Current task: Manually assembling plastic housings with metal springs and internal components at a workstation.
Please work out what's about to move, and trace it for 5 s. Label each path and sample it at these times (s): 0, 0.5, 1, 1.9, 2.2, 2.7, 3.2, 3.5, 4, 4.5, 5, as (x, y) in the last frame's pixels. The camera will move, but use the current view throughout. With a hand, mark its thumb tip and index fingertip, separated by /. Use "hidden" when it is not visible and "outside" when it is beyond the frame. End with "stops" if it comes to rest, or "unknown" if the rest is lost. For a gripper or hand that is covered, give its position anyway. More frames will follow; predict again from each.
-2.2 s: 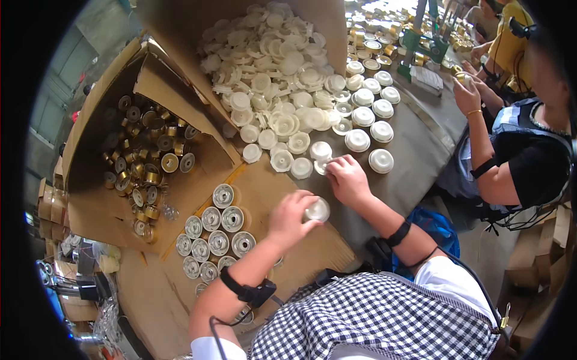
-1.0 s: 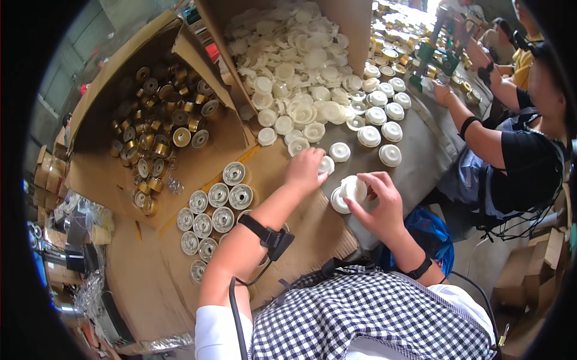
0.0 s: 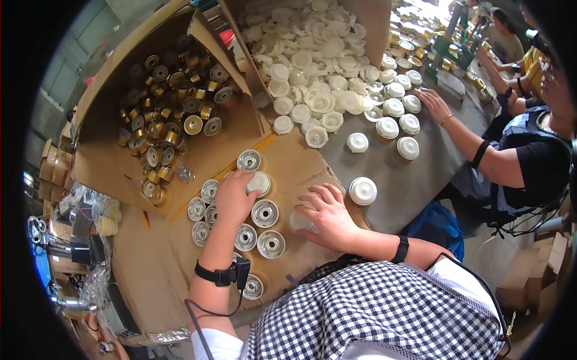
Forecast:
white plastic cap: (302, 220) (387, 166) (402, 157) stops
white plastic cap: (259, 184) (354, 172) (385, 137) stops
white plastic cap: (358, 142) (358, 142) (352, 144) (249, 164) (289, 176) (323, 191) (371, 163) (376, 158) stops
white plastic cap: (316, 137) (316, 137) (317, 142) (309, 286) (231, 189) (236, 183) (334, 162) (349, 151) stops
white plastic cap: hidden hidden hidden hidden (332, 121) (332, 121) (332, 121) (332, 121) (326, 157) (318, 197) (314, 199)
white plastic cap: hidden hidden hidden hidden hidden hidden hidden hidden hidden (310, 124) (252, 205)
gold housing with silver interior: (302, 222) (385, 169) hidden hidden hidden hidden hidden hidden hidden hidden hidden
gold housing with silver interior: (260, 185) (352, 174) (359, 171) hidden hidden hidden hidden hidden hidden hidden hidden
gold housing with silver interior: (249, 161) (249, 161) (249, 161) (248, 165) (289, 178) (323, 193) (371, 164) (377, 159) hidden hidden hidden
gold housing with silver interior: (232, 184) (232, 184) (232, 184) (232, 184) (234, 185) (237, 186) (330, 166) (348, 159) hidden hidden hidden
left hand: (260, 196)/(254, 176) (350, 183)/(352, 163) (315, 156)/(314, 130) (315, 296)/(332, 277) (246, 199)/(233, 177) (242, 195)/(234, 176) (333, 178)/(332, 153) (336, 146)/(328, 128) (313, 144)/(316, 124) (316, 130)/(304, 117) (256, 217)/(243, 196)
right hand: (302, 233)/(298, 208) (383, 176)/(392, 155) (352, 153)/(353, 135) (259, 173)/(250, 161) (297, 185)/(288, 168) (330, 204)/(321, 183) (372, 174)/(370, 154) (369, 161)/(370, 142) (326, 137)/(323, 123) (309, 200)/(313, 187) (331, 200)/(342, 185)

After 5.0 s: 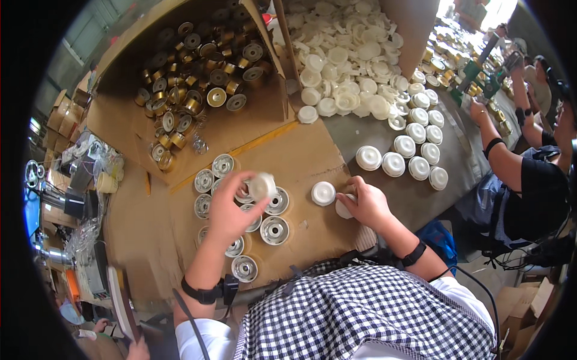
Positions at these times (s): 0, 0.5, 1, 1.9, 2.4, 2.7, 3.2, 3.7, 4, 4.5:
white plastic cap: (261, 187) (276, 195) (278, 194) (323, 198) hidden hidden hidden hidden hidden hidden
white plastic cap: (345, 206) (351, 203) (271, 235) (361, 200) stops
white plastic cap: hidden hidden hidden hidden (254, 212) (253, 218) (282, 213) (342, 178) stops
white plastic cap: (307, 114) (307, 114) (307, 114) (307, 114) (298, 132) (241, 190) (293, 173) (356, 140) stops
gold housing with silver interior: (274, 230) (274, 230) (272, 236) (359, 199) hidden hidden hidden hidden hidden hidden
gold housing with silver interior: hidden hidden hidden (245, 220) (250, 220) (252, 220) (283, 215) (342, 180) stops
gold housing with silver interior: hidden hidden hidden (243, 191) (243, 191) (241, 194) (293, 175) (357, 142) hidden hidden
left hand: (263, 201)/(253, 176) (278, 207)/(271, 184) (281, 203)/(276, 183) (322, 214)/(329, 186) (263, 226)/(248, 200) (259, 231)/(244, 211) (280, 232)/(275, 208) (343, 177)/(336, 159) (327, 125)/(320, 102) (312, 138)/(306, 114)
right hand: (339, 197)/(351, 185) (344, 218)/(345, 191) (279, 248)/(263, 229) (354, 151)/(352, 134) (304, 140)/(302, 125) (251, 198)/(241, 183) (308, 178)/(295, 169) (369, 131)/(369, 106) (367, 121)/(360, 94) (338, 128)/(332, 104)

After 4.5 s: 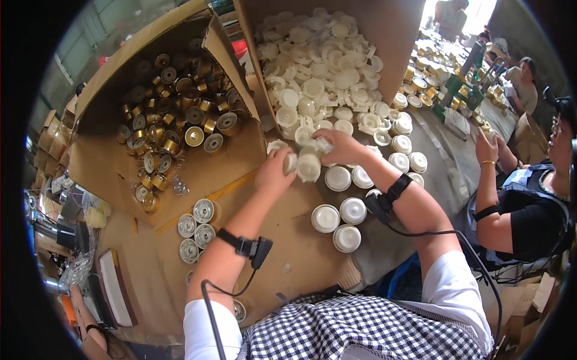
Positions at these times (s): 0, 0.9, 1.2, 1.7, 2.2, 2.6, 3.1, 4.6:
white plastic cap: (288, 163) (258, 273) (189, 253) (208, 232) (264, 253) (320, 245) stops
white plastic cap: (322, 144) (245, 202) (200, 212) (206, 211) (291, 243) (347, 239) stops
white plastic cap: hidden hidden hidden hidden (263, 200) (264, 203) (258, 217) (266, 260)
gold housing with silver interior: (205, 236) (205, 236) (205, 236) (213, 232) (267, 252) (287, 250) hidden hidden
gold housing with silver interior: (204, 211) (204, 211) (207, 210) (212, 209) (295, 242) (317, 243) hidden hidden
gold housing with silver interior: hidden (186, 227) (186, 227) (186, 227) (186, 227) (186, 227) (186, 227) (268, 261)
left hand: (295, 175)/(289, 151) (241, 268)/(266, 255) (196, 257)/(195, 238) (218, 241)/(207, 222) (269, 265)/(264, 241) (270, 211)/(262, 185) (264, 226)/(258, 208) (274, 267)/(266, 247)
right hand: (322, 163)/(314, 139) (238, 190)/(237, 189) (206, 216)/(195, 199) (221, 215)/(205, 202) (305, 251)/(285, 232) (306, 195)/(289, 179) (309, 193)/(300, 173) (291, 192)/(267, 180)

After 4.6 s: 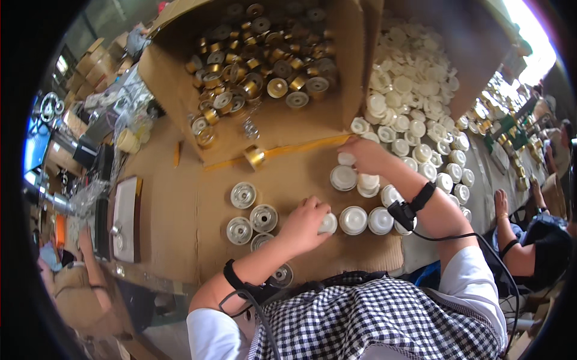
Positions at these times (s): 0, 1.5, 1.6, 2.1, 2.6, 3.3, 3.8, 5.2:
white plastic cap: (326, 223) (355, 219) stops
gold housing with silver interior: (326, 225) (353, 221) hidden hidden hidden hidden hidden hidden
gold housing with silver interior: (255, 157) (255, 157) (255, 157) (274, 192) (257, 176) stops
white plastic cap: hidden hidden hidden (367, 162) (266, 243) hidden hidden (294, 232)
white plastic cap: hidden hidden hidden hidden hidden hidden (368, 153) (239, 228)
white plastic cap: hidden hidden hidden hidden hidden hidden (365, 140) (251, 275)
left hand: (325, 234)/(325, 211) (317, 170)/(304, 147) (329, 190)/(319, 163) (289, 202)/(278, 188) (255, 168)/(239, 151) (350, 166)/(352, 147) (357, 158)/(362, 141) (255, 284)/(236, 268)
right hand: (356, 168)/(338, 150) (361, 163)/(357, 142) (371, 178)/(368, 158) (372, 174)/(371, 154) (274, 257)/(260, 239) (360, 191)/(358, 176) (372, 173)/(375, 161) (246, 235)/(232, 215)

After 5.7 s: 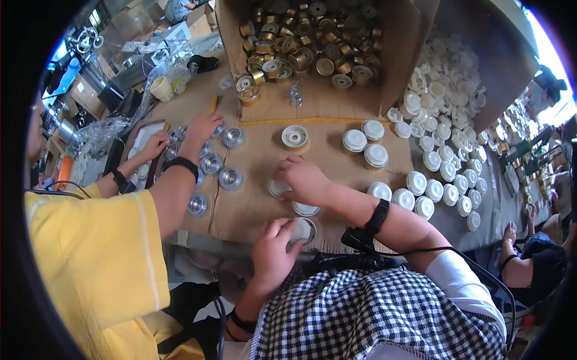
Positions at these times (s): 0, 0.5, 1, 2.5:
white plastic cap: (279, 187) (293, 183) (321, 186) hidden
white plastic cap: (300, 230) (302, 229) (304, 226) (425, 206)
left hand: (303, 242)/(296, 222) (303, 239)/(295, 221) (317, 246)/(299, 191) (427, 226)/(438, 180)
right hand: (285, 198)/(276, 178) (297, 197)/(288, 175) (325, 200)/(318, 175) (440, 218)/(481, 207)

